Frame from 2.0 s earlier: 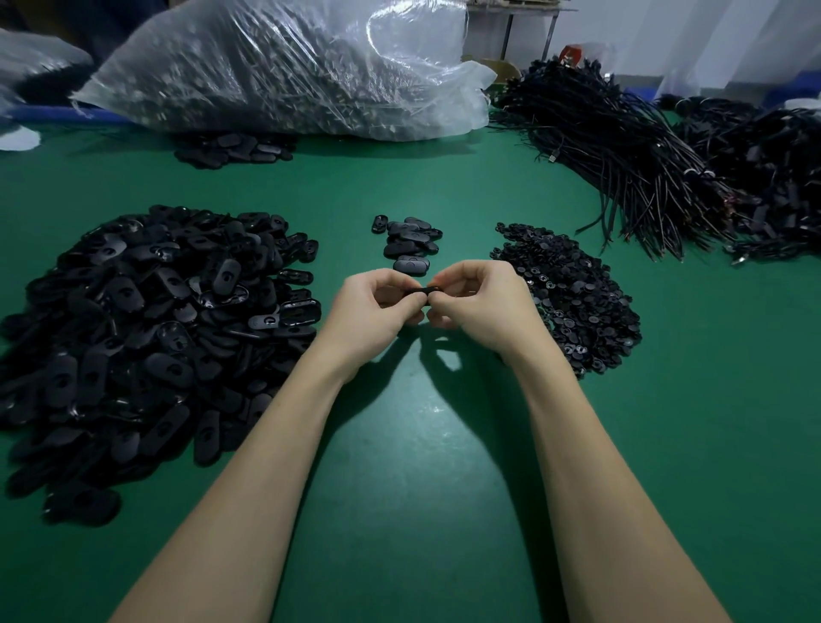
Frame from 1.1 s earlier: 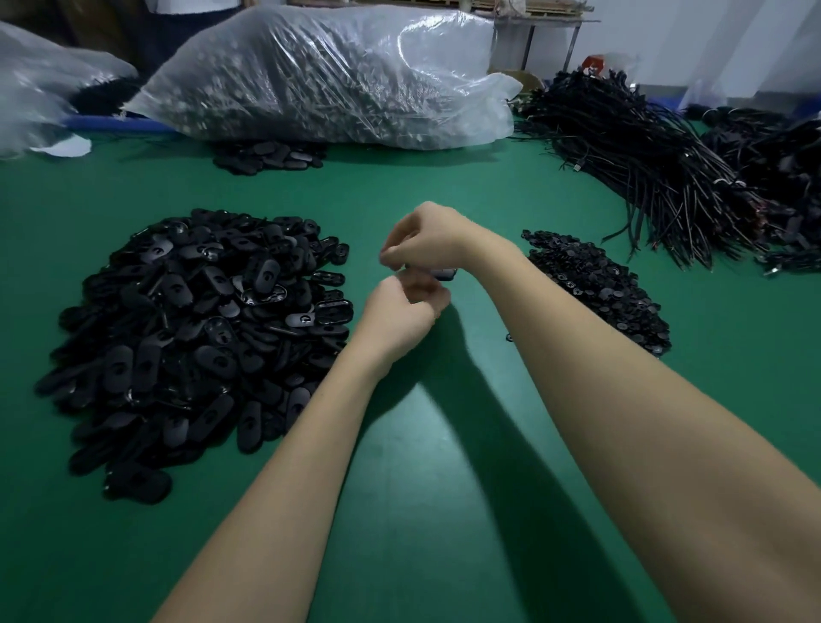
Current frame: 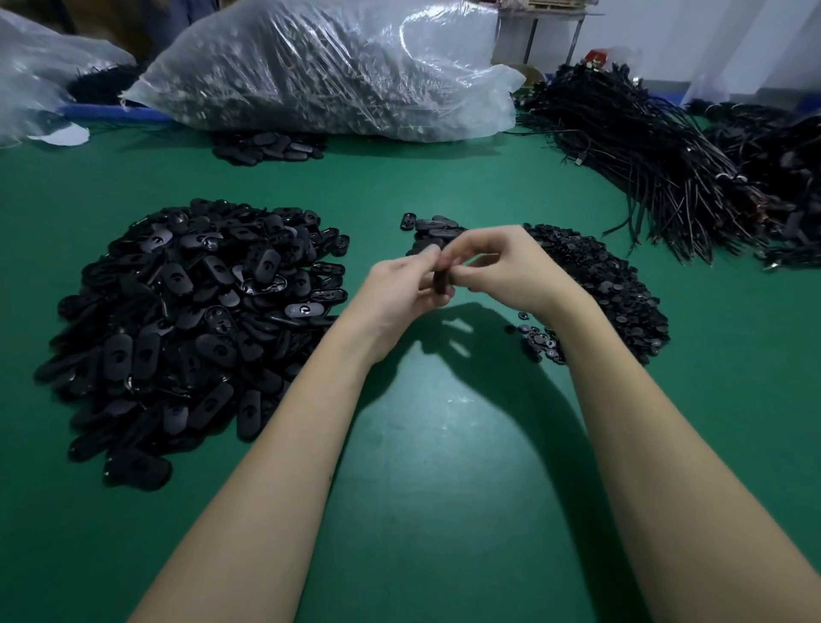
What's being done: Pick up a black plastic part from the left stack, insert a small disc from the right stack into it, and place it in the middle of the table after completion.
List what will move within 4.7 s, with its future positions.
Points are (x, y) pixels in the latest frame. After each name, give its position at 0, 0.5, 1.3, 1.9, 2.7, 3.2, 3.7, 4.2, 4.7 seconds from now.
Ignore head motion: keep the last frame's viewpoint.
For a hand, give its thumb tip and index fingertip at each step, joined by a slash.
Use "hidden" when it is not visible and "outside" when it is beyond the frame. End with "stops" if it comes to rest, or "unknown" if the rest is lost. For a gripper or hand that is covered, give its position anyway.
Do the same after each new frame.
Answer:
black oval plastic part: (441, 279) (453, 274) (445, 266) (447, 263) (451, 277) (451, 281) (449, 286) (448, 287) (453, 254)
small black disc: hidden (508, 287) (469, 248) (456, 257) hidden hidden hidden hidden hidden
left hand: (432, 252)/(453, 266) (445, 277)/(451, 265) (434, 265)/(437, 261) (438, 260)/(445, 256) (448, 282)/(453, 273) (443, 287)/(450, 278) (444, 290)/(449, 280) (445, 291)/(451, 286) (436, 272)/(430, 270)
right hand: (452, 276)/(440, 271) (510, 282)/(508, 278) (475, 250)/(477, 247) (464, 254)/(461, 253) (450, 273)/(466, 273) (457, 281)/(462, 282) (453, 285)/(459, 283) (446, 293)/(460, 295) (456, 255)/(457, 245)

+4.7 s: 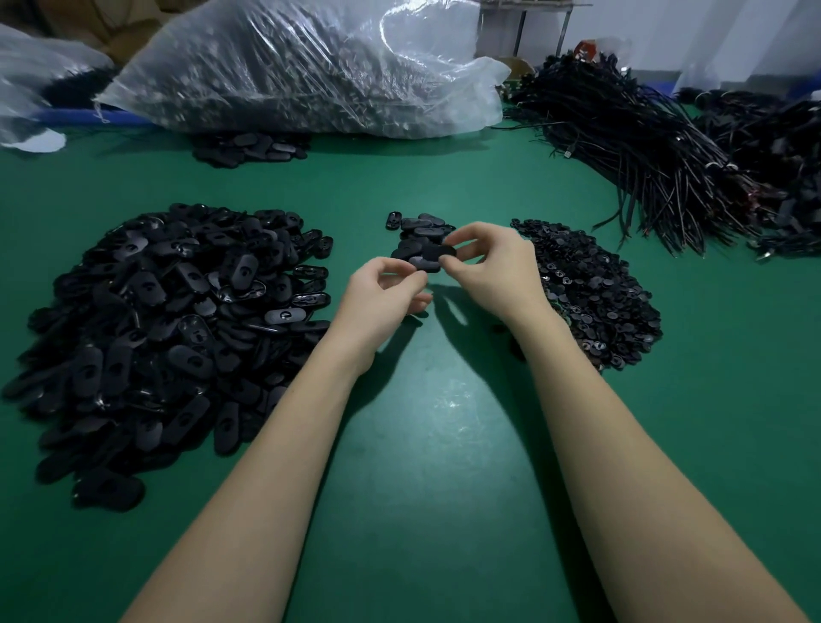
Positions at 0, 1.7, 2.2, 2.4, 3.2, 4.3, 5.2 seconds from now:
black oval plastic part: (310, 299) (364, 231) (442, 278) stops
left hand: (421, 272)/(415, 270) (409, 272)/(415, 261) (431, 276)/(443, 268) (423, 281)/(437, 266) (430, 287)/(437, 266) (442, 293)/(444, 265) (435, 285)/(435, 270)
right hand: (441, 254)/(443, 243) (369, 236)/(369, 228) (496, 267)/(486, 262) (500, 311)/(498, 308) (465, 267)/(463, 266) (460, 273)/(457, 273) (449, 279)/(450, 274)

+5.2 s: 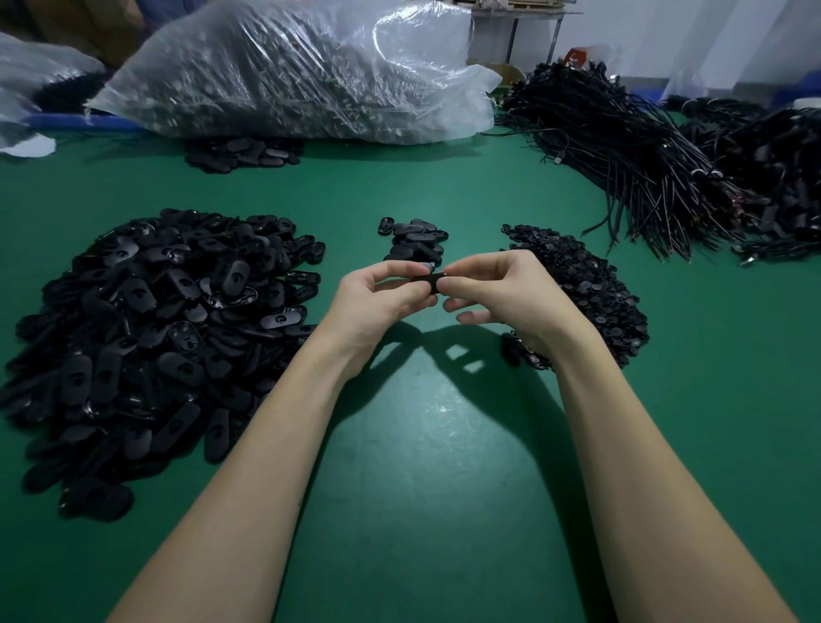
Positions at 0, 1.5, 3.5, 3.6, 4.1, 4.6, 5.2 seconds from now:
black oval plastic part: hidden hidden (362, 246) (398, 254) (436, 281) stops
small black disc: hidden hidden hidden hidden hidden (497, 324) (451, 276)
left hand: (426, 290)/(426, 276) (410, 283)/(414, 271) (420, 272)/(425, 275) (418, 279)/(427, 280) (434, 293)/(430, 285) stops
right hand: (439, 285)/(440, 280) (430, 285)/(418, 267) (369, 247)/(375, 249) (408, 245)/(408, 243) (462, 269)/(454, 270) (497, 319)/(500, 316) (462, 277)/(453, 276)

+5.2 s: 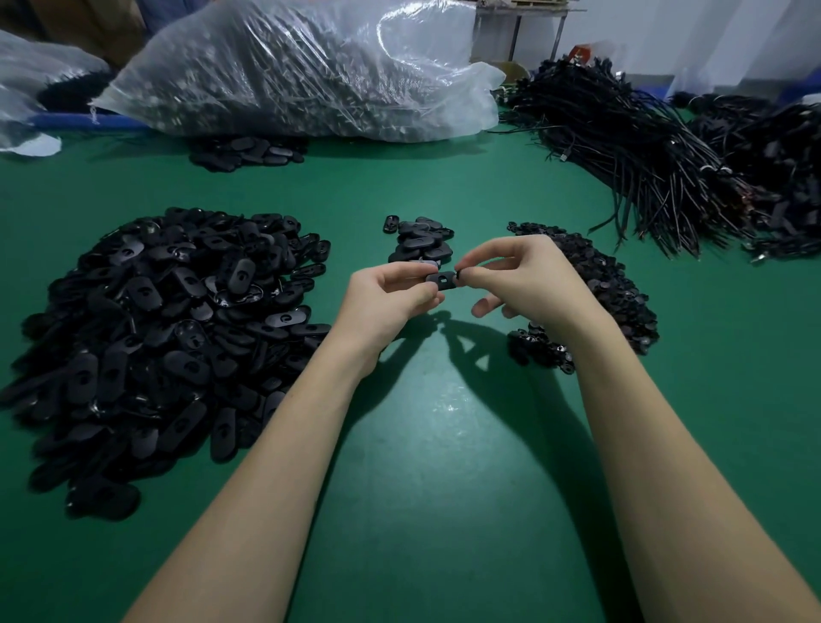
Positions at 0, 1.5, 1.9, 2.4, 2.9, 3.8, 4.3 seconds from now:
black oval plastic part: (441, 280) (441, 286) (441, 287) (443, 291) (443, 298) (432, 297) (429, 285)
left hand: (434, 291)/(436, 271) (440, 299)/(443, 285) (434, 296)/(440, 284) (437, 296)/(441, 287) (438, 302)/(442, 294) (431, 301)/(436, 297) (417, 287)/(419, 276)
right hand: (469, 274)/(460, 273) (446, 290)/(452, 285) (453, 289)/(451, 283) (451, 294)/(452, 287) (449, 301)/(452, 296) (441, 307)/(446, 300) (431, 294)/(428, 279)

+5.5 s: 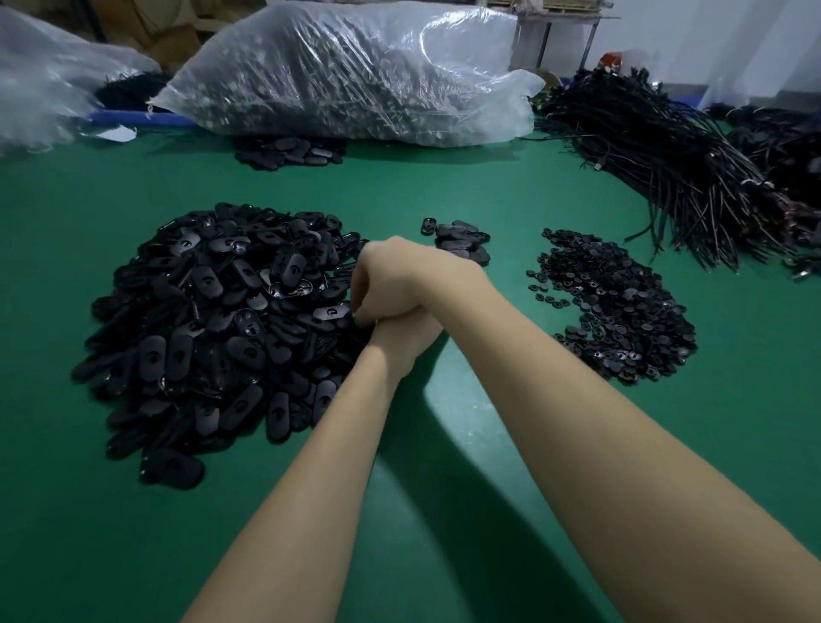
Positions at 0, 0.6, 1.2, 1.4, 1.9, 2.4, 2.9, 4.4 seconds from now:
black oval plastic part: (353, 324) (359, 320) (476, 276) (479, 282) (479, 278) (487, 279) (488, 282) (482, 290)
small black disc: hidden hidden hidden hidden (546, 338) (498, 277) (496, 280) hidden
right hand: (358, 311)/(355, 303) (357, 300)/(361, 291) (489, 286)/(483, 271) (538, 298)/(532, 300) (545, 334)/(551, 334) (507, 276)/(504, 274) (501, 273)/(501, 275) (489, 298)/(492, 294)

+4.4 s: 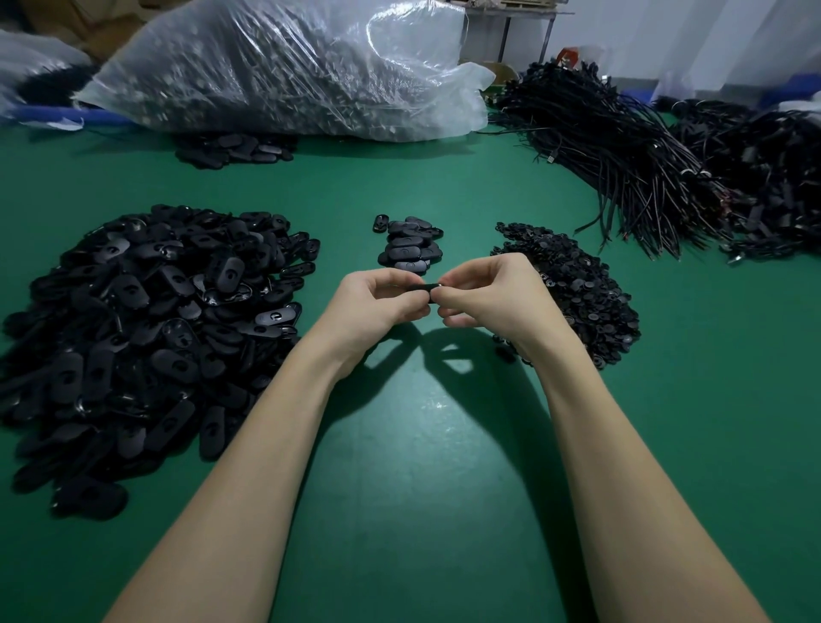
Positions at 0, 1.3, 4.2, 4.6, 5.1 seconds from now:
black oval plastic part: hidden hidden (275, 295) (352, 246) (432, 284)
right hand: (437, 295)/(440, 291) (433, 299)/(433, 289) (287, 299)/(282, 288) (335, 265)/(354, 240) (454, 304)/(453, 277)

